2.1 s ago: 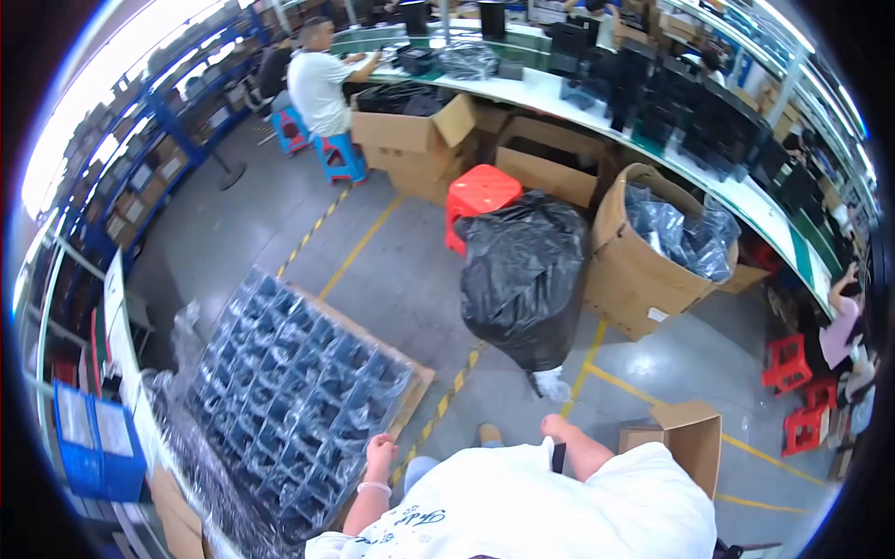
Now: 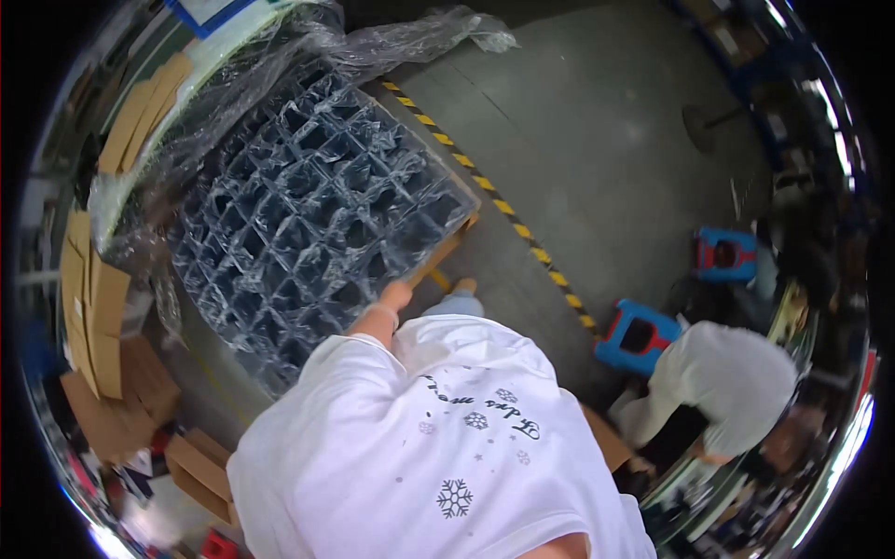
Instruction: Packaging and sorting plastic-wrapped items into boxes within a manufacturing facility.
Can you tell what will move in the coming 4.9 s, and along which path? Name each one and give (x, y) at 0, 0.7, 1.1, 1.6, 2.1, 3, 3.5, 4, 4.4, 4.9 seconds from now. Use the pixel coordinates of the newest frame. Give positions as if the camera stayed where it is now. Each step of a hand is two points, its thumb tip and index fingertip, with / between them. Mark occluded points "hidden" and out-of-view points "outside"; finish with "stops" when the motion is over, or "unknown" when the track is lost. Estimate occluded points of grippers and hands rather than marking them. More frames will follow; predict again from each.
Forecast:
bundle of plastic-wrapped dark housings: (375, 143) (375, 143) (375, 143) (375, 143) (395, 142) (477, 109) (587, 147) (600, 197) (585, 276) (525, 352)
bundle of plastic-wrapped dark housings: (324, 103) (324, 103) (324, 103) (324, 103) (332, 84) (354, 91) (335, 157) (379, 201) (383, 235) (335, 283)
left hand: (409, 291)/(409, 293) (427, 304)/(430, 303) (499, 269)/(497, 275) (457, 170)/(444, 184) (450, 171)/(422, 193) (562, 164)/(544, 162) (584, 146)/(588, 146) (591, 178)/(590, 177) (581, 246)/(586, 251) (537, 326)/(538, 327)
right hand: (558, 400)/(557, 396) (621, 152)/(618, 156) (506, 52)/(497, 54) (400, 78)/(389, 84) (386, 114)/(358, 127) (353, 100)/(354, 104) (308, 172)/(309, 177) (331, 196)/(330, 201) (351, 221)/(351, 223) (320, 222)/(317, 226)

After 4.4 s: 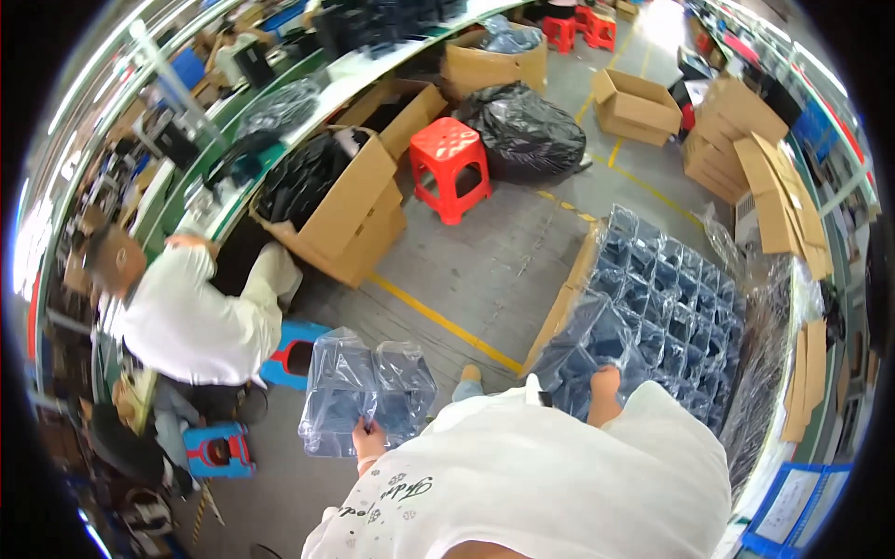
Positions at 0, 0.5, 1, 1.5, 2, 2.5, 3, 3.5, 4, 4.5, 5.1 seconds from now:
bundle of plastic-wrapped dark housings: (366, 394) (402, 309) (419, 283) (437, 363) (441, 366) (457, 121) (471, 155) (514, 134) hidden hidden hidden
bundle of plastic-wrapped dark housings: (587, 356) (613, 301) (624, 185) (531, 57) (518, 53) (538, 19) (538, 19) (538, 19) hidden hidden hidden
left hand: (375, 425)/(367, 421) (395, 337)/(393, 337) (407, 307)/(408, 311) (455, 380)/(447, 382) (441, 383)/(440, 382) (440, 113)/(435, 110) (457, 99)/(448, 97) (414, 352)/(410, 351) (595, 364)/(600, 367) (551, 392)/(546, 391) (518, 488)/(514, 489)
right hand: (599, 373)/(599, 372) (628, 358)/(629, 354) (654, 247)/(654, 243) (556, 102)/(552, 100) (541, 111)/(534, 101) (613, 315)/(612, 321) (584, 363)/(578, 363) (584, 274)/(582, 278) (474, 214)/(478, 218) (392, 303)/(393, 303) (337, 507)/(344, 508)

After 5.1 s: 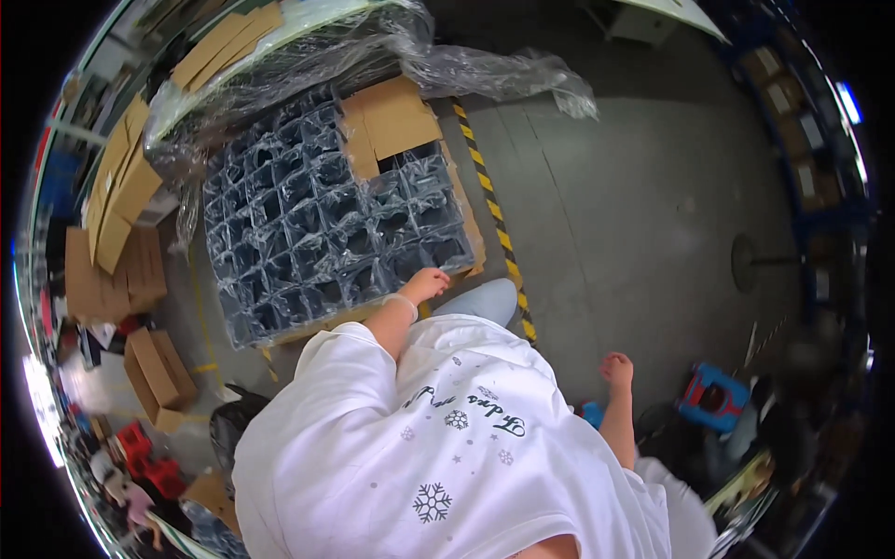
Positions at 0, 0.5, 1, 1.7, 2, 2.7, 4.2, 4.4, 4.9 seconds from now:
flat brown cardboard sheet: (399, 117) (399, 117) (399, 117) (399, 117) (409, 111) (322, 15) outside stops
left hand: (445, 281)/(450, 279) (516, 207)/(522, 207) (465, 254)/(466, 252) (497, 172)/(497, 179) (485, 167)/(490, 174) (393, 87)/(386, 102) (520, 143)/(519, 158) (567, 154)/(564, 160) (509, 128)/(507, 137)
right hand: (612, 361)/(607, 355) (633, 263)/(624, 268) (613, 147)/(620, 151) (611, 41)/(621, 51) (590, 16)/(598, 20) (496, 54)/(503, 57) (302, 30)/(302, 37) (363, 48)/(366, 51) (433, 54)/(435, 59)

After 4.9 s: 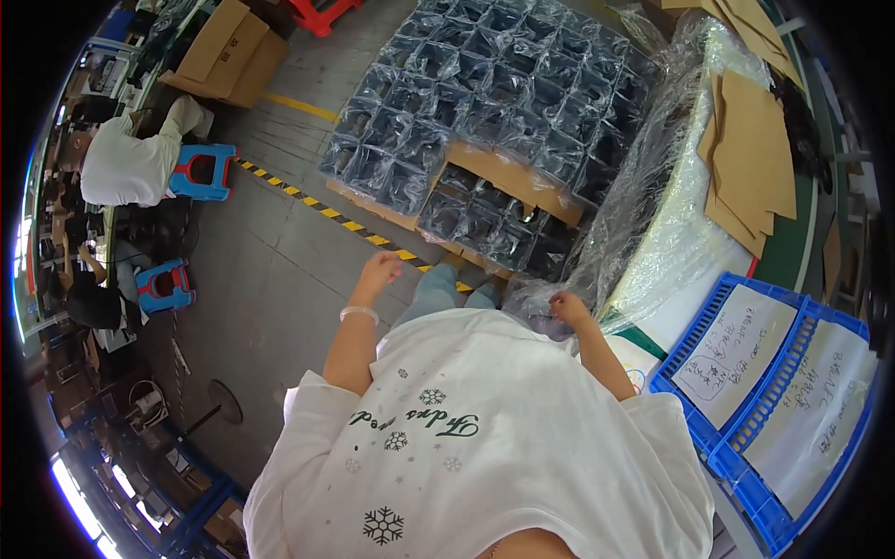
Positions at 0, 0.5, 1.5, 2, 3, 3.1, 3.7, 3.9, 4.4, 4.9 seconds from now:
bundle of plastic-wrapped dark housings: (400, 157) (400, 157) (400, 157) (495, 249) (479, 302) (479, 309) (455, 340) (453, 345) (456, 343) (479, 333)
bundle of plastic-wrapped dark housings: (348, 137) (348, 137) (348, 137) (348, 137) (349, 234) (348, 235) (380, 103) (382, 105) (392, 111) (367, 153)
left hand: (396, 260)/(397, 256) (389, 260)/(392, 255) (384, 276)/(389, 271) (344, 344)/(350, 343) (353, 240)/(353, 242) (344, 241)/(344, 242) (385, 100)/(387, 102) (391, 101)/(398, 101) (420, 130)/(426, 107) (349, 147)/(352, 147)
right hand: (555, 304)/(550, 303) (559, 301)/(554, 300) (570, 361)/(577, 359) (480, 273)/(500, 243) (502, 348)/(501, 334) (504, 355)/(502, 341) (475, 408)/(479, 393) (470, 410)/(474, 394) (476, 407)/(479, 392) (506, 377)/(506, 367)

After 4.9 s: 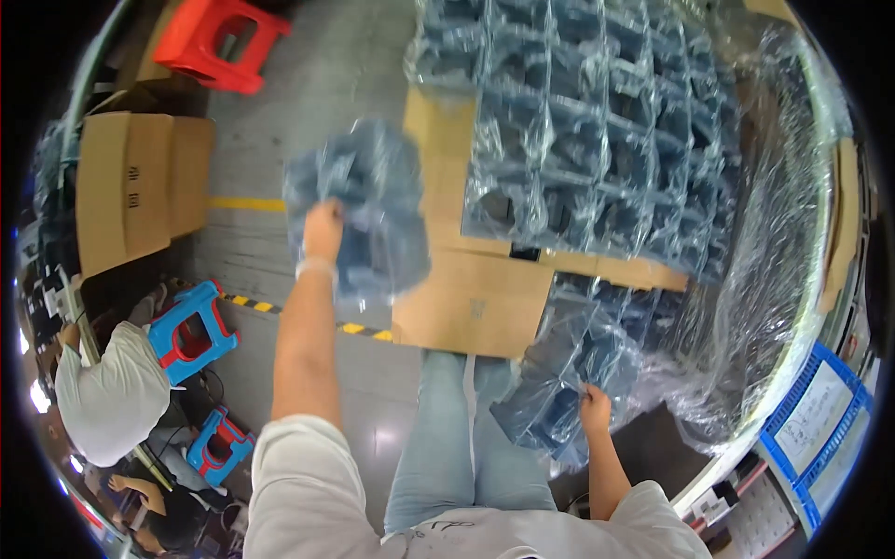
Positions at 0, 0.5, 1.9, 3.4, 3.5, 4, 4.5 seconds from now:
bundle of plastic-wrapped dark housings: (566, 384) (583, 272) (539, 176) (608, 47) (580, 6) outside outside
bundle of plastic-wrapped dark housings: (357, 212) (350, 387) (261, 238) (294, 33) (298, 24) outside (412, 96)
left hand: (336, 218)/(338, 216) (356, 398)/(347, 400) (267, 262)/(259, 262) (293, 74)/(292, 74) (299, 63)/(296, 64) (344, 22)/(339, 20) (453, 112)/(440, 115)
right hand: (587, 395)/(584, 385) (598, 286)/(598, 279) (545, 202)/(548, 196) (624, 53)/(623, 52) (595, 7)/(596, 4) outside outside

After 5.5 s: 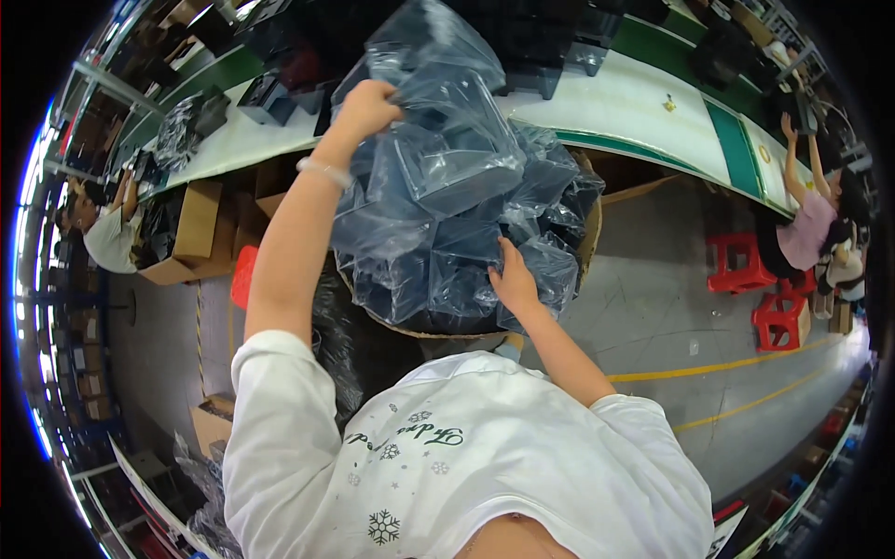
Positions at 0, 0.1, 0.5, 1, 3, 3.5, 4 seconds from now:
bundle of plastic-wrapped dark housings: (427, 119) (451, 122) (465, 148) (463, 152) hidden hidden hidden
left hand: (397, 117)/(395, 112) (429, 118)/(431, 108) (476, 153)/(459, 105) (330, 210)/(319, 188) (729, 536)/(712, 551) outside unknown
right hand: (494, 269)/(505, 239) (491, 276)/(504, 245) (479, 294)/(503, 256) (550, 309)/(569, 279) unknown

